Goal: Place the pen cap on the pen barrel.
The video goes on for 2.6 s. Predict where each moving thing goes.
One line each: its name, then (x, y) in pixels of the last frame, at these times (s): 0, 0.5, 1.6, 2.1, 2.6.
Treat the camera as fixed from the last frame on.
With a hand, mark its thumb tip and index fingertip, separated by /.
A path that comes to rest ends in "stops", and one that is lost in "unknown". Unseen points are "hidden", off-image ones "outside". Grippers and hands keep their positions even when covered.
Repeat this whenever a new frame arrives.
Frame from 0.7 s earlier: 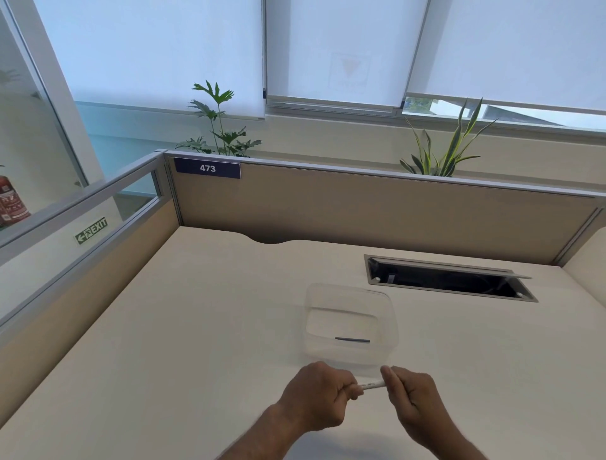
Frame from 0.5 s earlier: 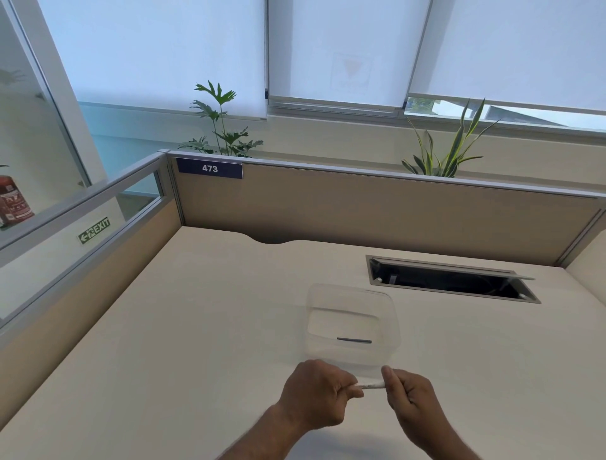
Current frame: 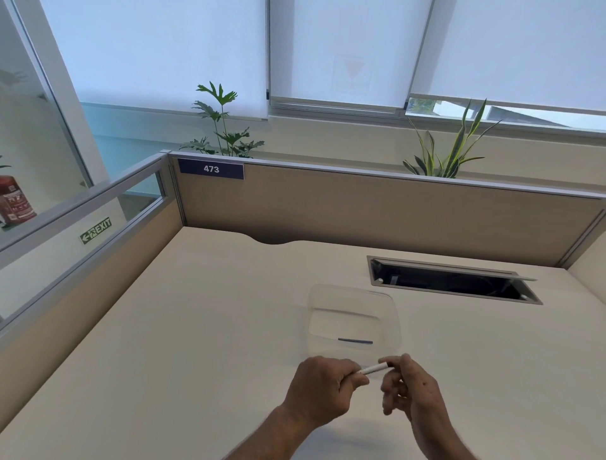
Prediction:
white pen with black cap: (367, 371) (368, 381) (404, 381) (374, 389) (368, 420)
left hand: (365, 373)/(357, 374) (359, 384)/(347, 364) (327, 424)/(303, 377) stops
right hand: (387, 362)/(378, 370) (377, 360)/(371, 361) (412, 338)/(412, 376) (372, 383)/(363, 377) (374, 441)/(360, 443)

